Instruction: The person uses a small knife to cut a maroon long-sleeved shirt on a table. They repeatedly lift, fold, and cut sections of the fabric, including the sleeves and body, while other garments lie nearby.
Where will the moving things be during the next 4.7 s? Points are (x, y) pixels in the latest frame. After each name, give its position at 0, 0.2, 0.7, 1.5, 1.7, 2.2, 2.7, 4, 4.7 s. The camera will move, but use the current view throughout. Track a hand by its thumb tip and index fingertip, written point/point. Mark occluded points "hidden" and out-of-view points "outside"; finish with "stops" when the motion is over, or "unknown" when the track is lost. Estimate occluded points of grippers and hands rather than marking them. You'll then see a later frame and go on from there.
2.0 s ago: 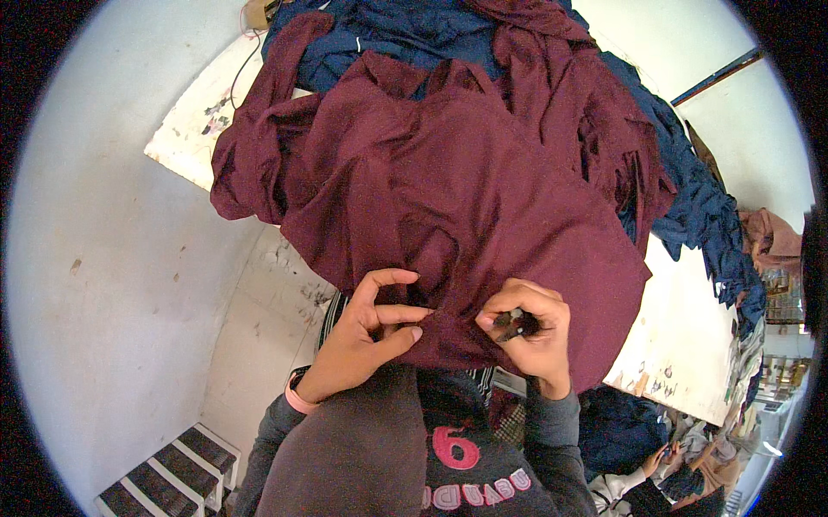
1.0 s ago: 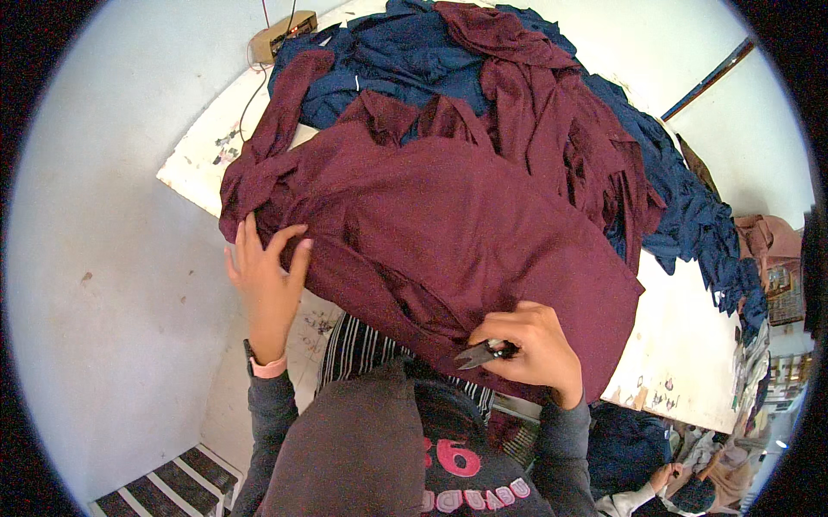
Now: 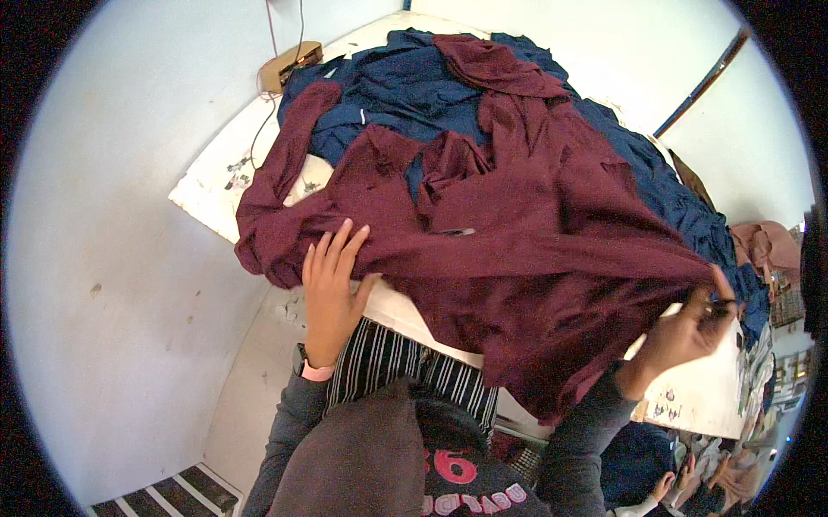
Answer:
maroon long-sleeved shirt: (485, 252) (520, 261) (491, 251) (468, 257) (466, 256) (485, 254) (500, 237) (499, 247) (503, 247)
small black thread snips: (718, 308) (771, 343) (673, 222) (538, 335) (535, 335) (555, 328) (456, 301) (511, 294) (503, 286)
left hand: (363, 268)/(361, 232) (315, 242)/(327, 216) (362, 217)/(371, 176) (353, 305)/(327, 217) (366, 272)/(344, 214) (379, 206)/(378, 190) (438, 293)/(415, 245) (386, 250)/(364, 232) (453, 281)/(478, 241)
right hand: (687, 281)/(696, 267) (768, 310)/(776, 303) (672, 223)/(676, 203) (530, 336)/(528, 300) (532, 336)/(529, 301) (537, 318)/(535, 302) (446, 278)/(443, 261) (474, 279)/(477, 283) (480, 276)/(507, 283)

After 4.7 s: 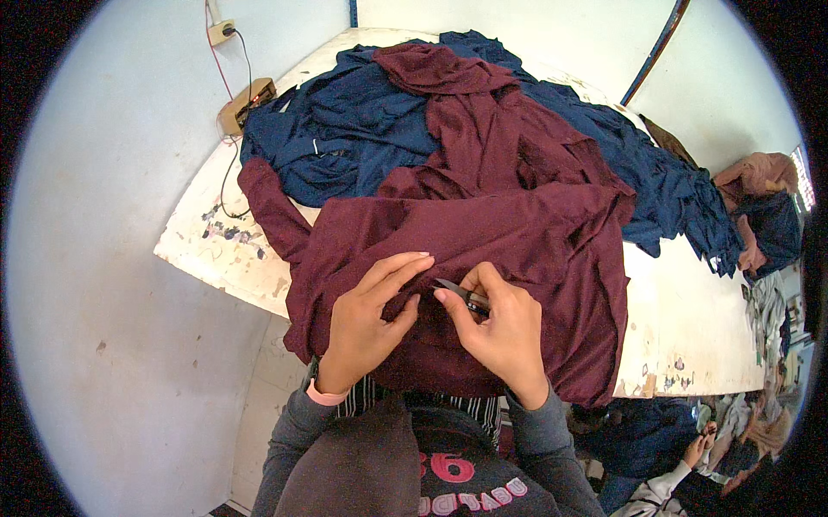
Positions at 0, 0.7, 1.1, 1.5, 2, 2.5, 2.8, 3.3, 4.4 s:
maroon long-sleeved shirt: (459, 258) (457, 279) (466, 276) (454, 267) (460, 262) (459, 275) (459, 277) (459, 276) (464, 267)
small black thread snips: (466, 297) (585, 273) (540, 286) (499, 296) (493, 296) (458, 322) (460, 324) (460, 322) (481, 318)
left hand: (417, 299)/(431, 258) (382, 295)/(374, 273) (309, 276)/(302, 260) (385, 317)/(381, 290) (426, 338)/(413, 313) (424, 338)/(404, 308) (422, 340)/(396, 308) (428, 339)/(402, 320) (427, 335)/(400, 330)
right hand: (440, 292)/(469, 293) (556, 259)/(557, 236) (649, 227)/(645, 198) (508, 294)/(488, 262) (451, 299)/(456, 278) (452, 328)/(460, 315) (450, 330)/(459, 317) (449, 328)/(457, 311) (455, 332)/(465, 304)

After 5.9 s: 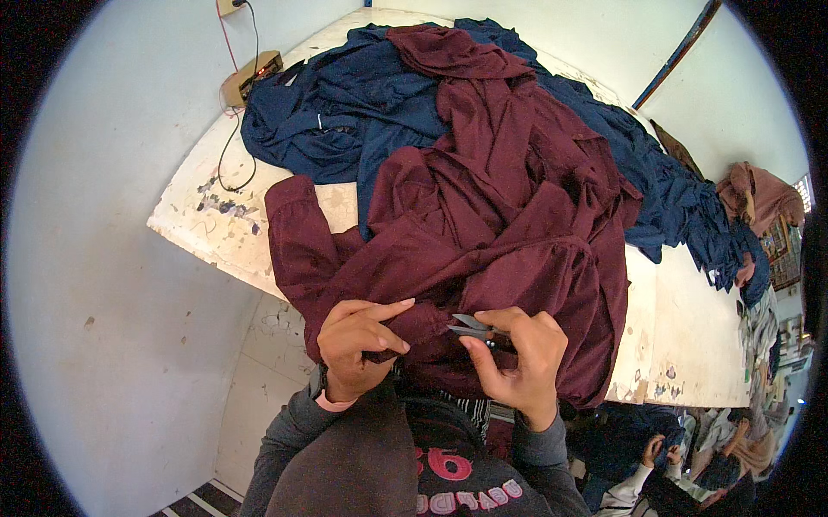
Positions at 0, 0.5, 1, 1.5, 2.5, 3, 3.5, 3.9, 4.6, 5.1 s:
maroon long-sleeved shirt: (463, 265) (466, 266) (468, 265) (472, 264) (472, 265) (471, 274) (483, 284) (477, 259) (504, 121) (463, 233)
small black thread snips: (480, 331) (455, 333) (518, 301) (499, 332) (456, 317) (526, 366) (554, 349) (554, 311) (568, 325) (574, 331)
left hand: (404, 331)/(383, 330) (404, 331)/(394, 333) (428, 326)/(393, 311) (430, 343)/(421, 294) (431, 339)/(425, 292) (423, 403)/(424, 365) (411, 279)/(406, 259) (393, 284)/(413, 257) unknown
right hand: (464, 336)/(479, 321) (453, 340)/(463, 326) (481, 302)/(489, 300) (464, 313)/(466, 306) (462, 332)/(465, 310) (487, 351)/(494, 346) (529, 323)/(521, 334) (506, 299)/(521, 258) unknown

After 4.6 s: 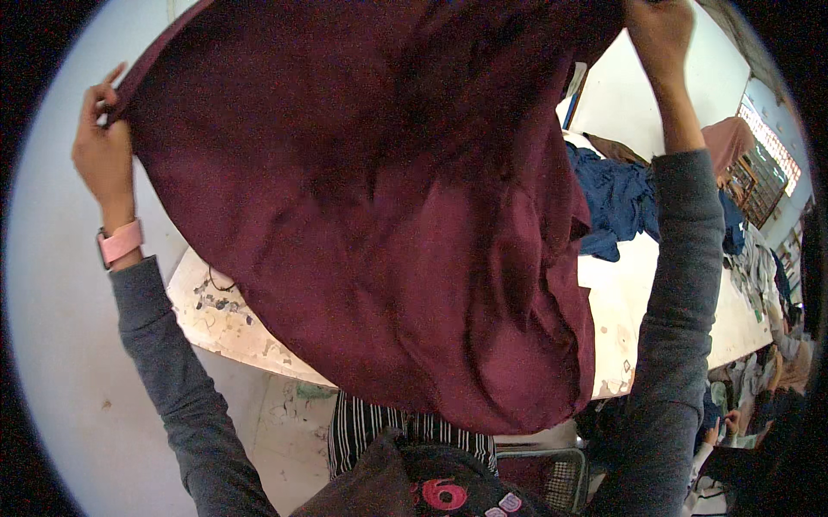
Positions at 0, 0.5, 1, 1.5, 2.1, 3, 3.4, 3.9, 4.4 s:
maroon long-sleeved shirt: (388, 194) (406, 291) (417, 302) (424, 307) (416, 327) (420, 324) (422, 315) (431, 317) (435, 317)
small black thread snips: (519, 338) (536, 344) (547, 373) (549, 352) (562, 395) (504, 364) (533, 341) (548, 380) (534, 391)
left hand: (111, 133)/(117, 102) (217, 352)/(230, 326) (220, 354)/(224, 340) (208, 339)/(209, 346) (207, 342)/(212, 331) (208, 342)/(214, 330) (235, 357)/(243, 343) (292, 385)/(275, 350) (293, 385)/(275, 350)
right hand: outside (545, 339)/(537, 328) (539, 359)/(534, 346) (531, 347)/(537, 344) (535, 397)/(530, 382) (496, 354)/(500, 337) (529, 337)/(527, 319) (535, 375)/(552, 374) (518, 382)/(533, 387)

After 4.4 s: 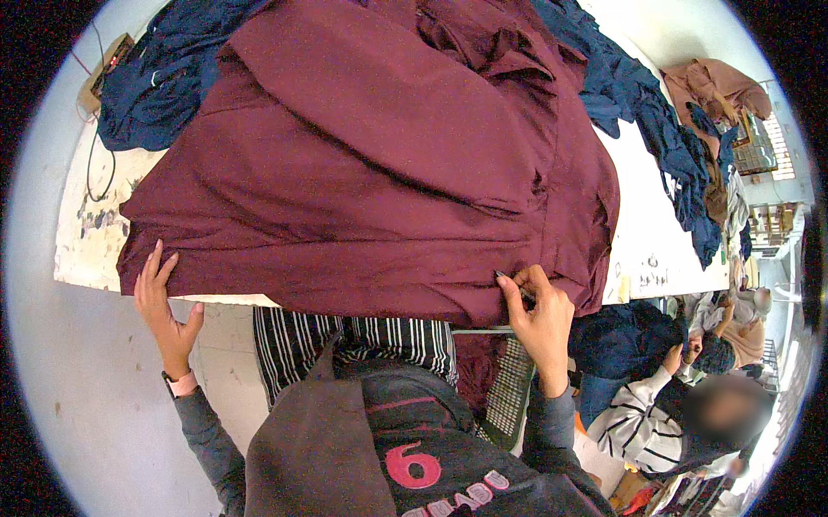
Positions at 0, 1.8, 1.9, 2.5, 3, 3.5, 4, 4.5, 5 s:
maroon long-sleeved shirt: (386, 174) (430, 142) (436, 141) (423, 132) (419, 141) (394, 170) (369, 74) (332, 110) (346, 111)
small black thread snips: (520, 292) (406, 233) (389, 277) (370, 293) (380, 295) (566, 178) hidden (422, 62) (451, 240)
left hand: (200, 296)/(172, 253) (284, 293)/(209, 204) (288, 282)/(206, 196) (296, 293)/(213, 228) (300, 294)/(237, 242) (176, 254)/(167, 242) (150, 263)/(113, 224) (133, 316)/(107, 305) (328, 270)/(352, 249)
right hand: (500, 278)/(518, 286) (345, 229)/(377, 189) (342, 283)/(375, 241) (345, 292)/(369, 278) (345, 291)/(364, 279) (553, 180)/(567, 164) unknown

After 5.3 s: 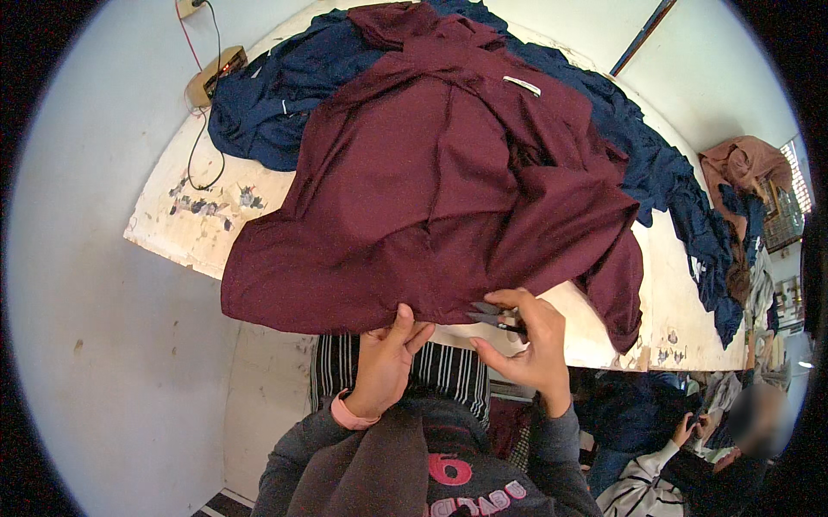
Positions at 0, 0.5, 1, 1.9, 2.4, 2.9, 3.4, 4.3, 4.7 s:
maroon long-sleeved shirt: (446, 194) (433, 207) (434, 208) (461, 192) (461, 192) (465, 202) (442, 172) (442, 174) (444, 186)
small black thread snips: (499, 318) (439, 333) (439, 337) (408, 387) (460, 268) (450, 223) (370, 164) (385, 172) (606, 285)
left hand: (396, 303)/(417, 311) (390, 325)/(415, 335) (390, 326)/(413, 348) (245, 308)/(244, 285) (338, 450)/(348, 442) (420, 360)/(424, 355) (392, 347)/(396, 342) (373, 345)/(375, 343) (226, 355)/(230, 358)
right hand: (478, 328)/(488, 302) (438, 342)/(444, 322) (433, 344)/(444, 331) (383, 408)/(353, 371) (461, 272)/(442, 227) (461, 228)/(455, 192) (381, 166)/(384, 165) (390, 184)/(391, 164) (572, 292)/(576, 270)

